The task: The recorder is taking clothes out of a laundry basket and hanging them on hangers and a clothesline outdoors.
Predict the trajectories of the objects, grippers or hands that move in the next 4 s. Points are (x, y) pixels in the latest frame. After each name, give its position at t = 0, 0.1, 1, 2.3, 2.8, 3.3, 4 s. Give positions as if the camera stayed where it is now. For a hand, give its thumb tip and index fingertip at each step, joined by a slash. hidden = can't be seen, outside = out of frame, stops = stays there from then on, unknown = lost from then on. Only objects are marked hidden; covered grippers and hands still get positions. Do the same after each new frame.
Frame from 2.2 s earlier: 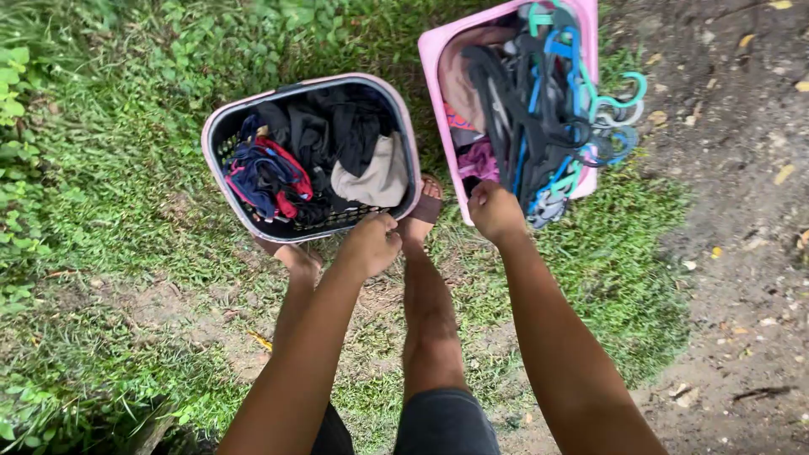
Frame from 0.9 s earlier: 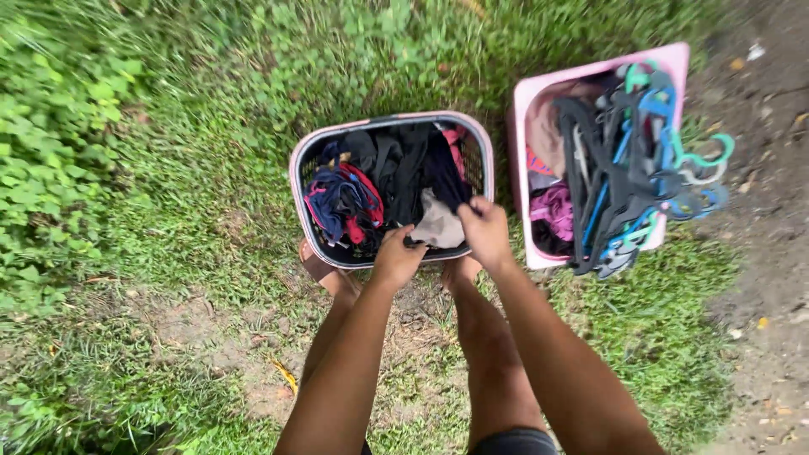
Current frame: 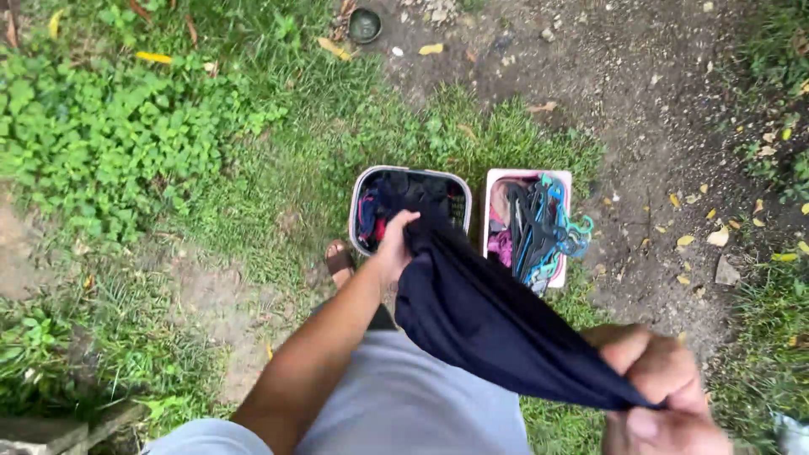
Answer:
navy blue T-shirt: (474, 303) (467, 293) (487, 225) (512, 213) (504, 188) (545, 175) (508, 199)
left hand: (415, 213)/(433, 216) (406, 199)/(428, 201) (455, 189)/(453, 173) (525, 91)/(532, 90) (490, 79)/(519, 72) (569, 187)/(633, 179) (427, 144)/(458, 129)
right hand: (624, 412)/(631, 395) (637, 378)/(647, 371) (534, 212)/(585, 207) (577, 247)/(582, 204) (461, 266)/(483, 211) (495, 202)/(508, 162) (632, 160)/(613, 161)

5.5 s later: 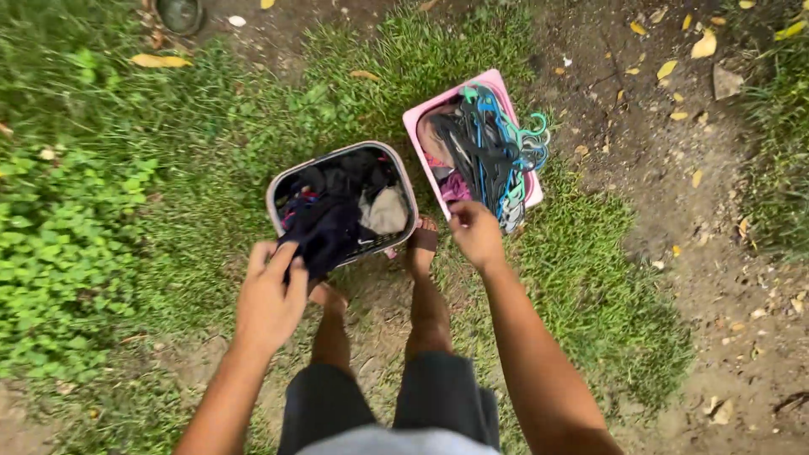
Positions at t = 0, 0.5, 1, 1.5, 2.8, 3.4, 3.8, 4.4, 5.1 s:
navy blue T-shirt: (324, 234) (337, 206) (342, 214) (273, 229) (235, 285) (209, 279) (232, 299) (225, 246) (277, 249)
black plastic hanger: (490, 154) (477, 151) (481, 147) (304, 261) (121, 359) (46, 358) (92, 333) (130, 232) (117, 224)
left hand: (299, 262)/(296, 244) (352, 221)/(347, 213) (336, 226)/(329, 219) (239, 282)/(236, 246) (33, 430)/(6, 361) outside (58, 372)/(56, 321) outside outside
right hand: (453, 217)/(451, 209) (473, 182)/(489, 176) (471, 191)/(475, 184) (347, 266)/(347, 251) (251, 245)/(239, 246) (365, 227)/(350, 205) outside/(124, 434) (341, 195)/(336, 155) (365, 210)/(368, 171)

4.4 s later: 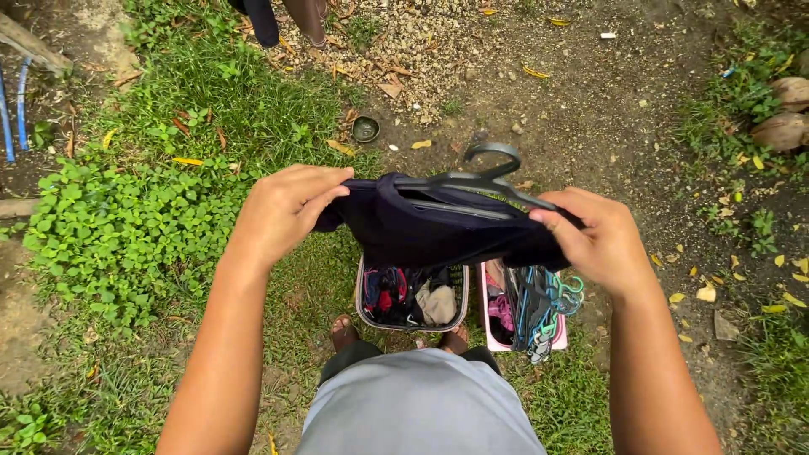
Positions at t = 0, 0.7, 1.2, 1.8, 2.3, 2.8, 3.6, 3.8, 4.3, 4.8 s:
navy blue T-shirt: (436, 234) (465, 245) (459, 235) (456, 231) (379, 199) outside outside outside outside hidden
black plastic hanger: (468, 186) (484, 177) (489, 160) (440, 108) outside hidden hidden hidden hidden hidden
left hand: (343, 192)/(349, 174) (403, 186)/(397, 175) (392, 159)/(389, 144) (376, 116)/(373, 95) (318, 25)/outside outside outside outside (417, 229)/(431, 201) (496, 361)/(501, 352)
right hand: (536, 216)/(539, 202) (553, 218)/(558, 207) (570, 221)/(580, 206) (547, 181)/(555, 153) (470, 101)/(481, 57) unknown

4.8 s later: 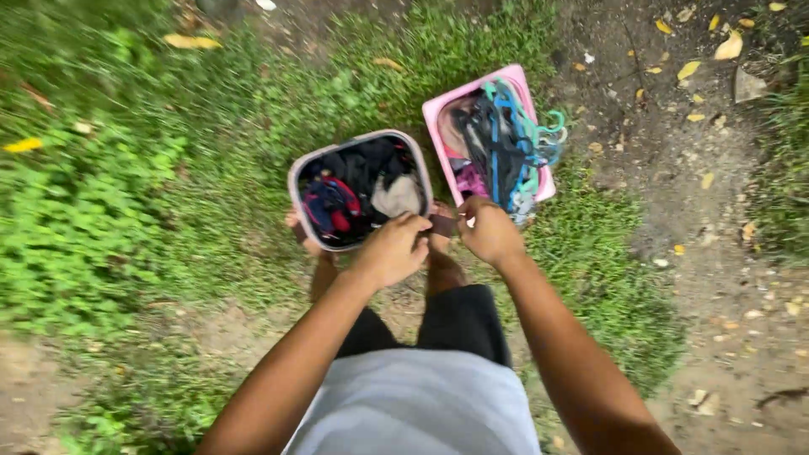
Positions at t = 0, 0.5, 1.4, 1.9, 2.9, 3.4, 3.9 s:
black plastic hanger: (503, 149) (478, 146) (456, 153) (396, 185) (353, 215) stops
black boxer shorts: (379, 161) (379, 161) (379, 161) (379, 161) (379, 161) (370, 176) (375, 191)
left hand: (425, 244)/(427, 227) (435, 214)/(435, 207) (426, 207)/(423, 202) (378, 226)/(363, 217) (354, 217)/(361, 218) (345, 229)/(350, 225) (349, 230)/(353, 225)
right hand: (461, 223)/(462, 215) (480, 173)/(495, 169) (464, 164)/(479, 160) (410, 189)/(425, 177) (392, 186)/(395, 172) (371, 201)/(379, 202) (373, 178)/(374, 182)

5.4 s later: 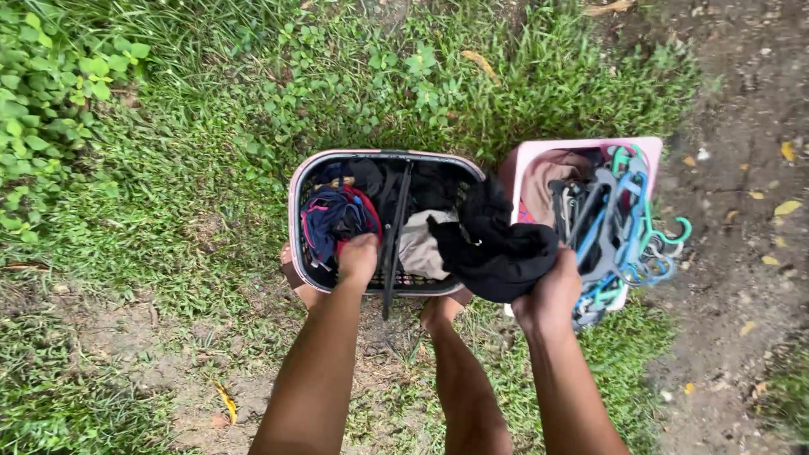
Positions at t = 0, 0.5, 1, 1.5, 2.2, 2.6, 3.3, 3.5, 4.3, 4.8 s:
black plastic hanger: (396, 238) (393, 283) stops
black boxer shorts: (496, 250) (482, 401) outside hidden hidden hidden hidden hidden hidden hidden
left hand: (376, 239)/(375, 238) (390, 257)/(425, 260) outside unknown
right hand: (555, 243)/(535, 229) (602, 452)/(550, 437) outside unknown

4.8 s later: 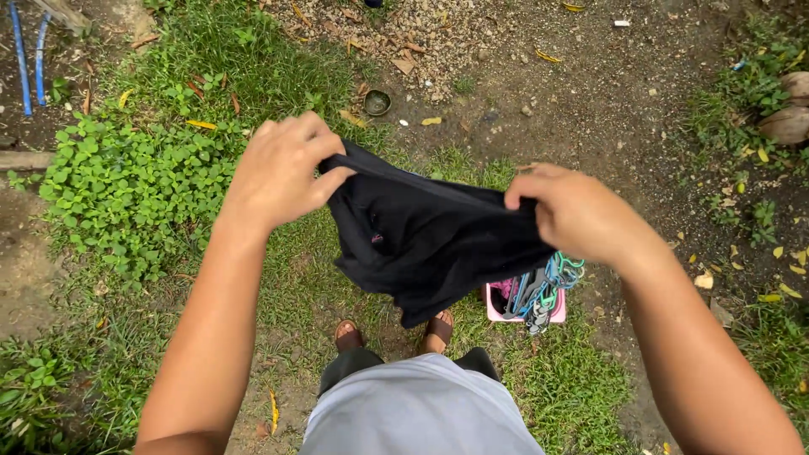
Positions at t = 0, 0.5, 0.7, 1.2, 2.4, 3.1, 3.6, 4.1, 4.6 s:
black plastic hanger: (417, 274) (417, 274) (417, 274) (417, 274) (408, 270) (412, 262) (507, 255) (464, 249) (489, 188)
black boxer shorts: (427, 238) (442, 218) (491, 199) (482, 166) (369, 255) (377, 243) (422, 247) (362, 220) (415, 229)
left hand: (343, 176)/(335, 156) (392, 177)/(374, 171) (419, 213)/(435, 206) (387, 163)/(400, 118) (357, 275)/(358, 261) (374, 272)/(380, 254) (411, 244)/(415, 222) (447, 253)/(461, 229) (454, 186)/(462, 166)
right hand: (545, 209)/(511, 195) (519, 241)/(512, 188) (575, 188)/(594, 183) (586, 177)/(587, 137) (408, 305)/(407, 306) (417, 285)/(420, 283) (534, 284)/(534, 287) (460, 250)/(460, 244) (555, 210)/(566, 210)

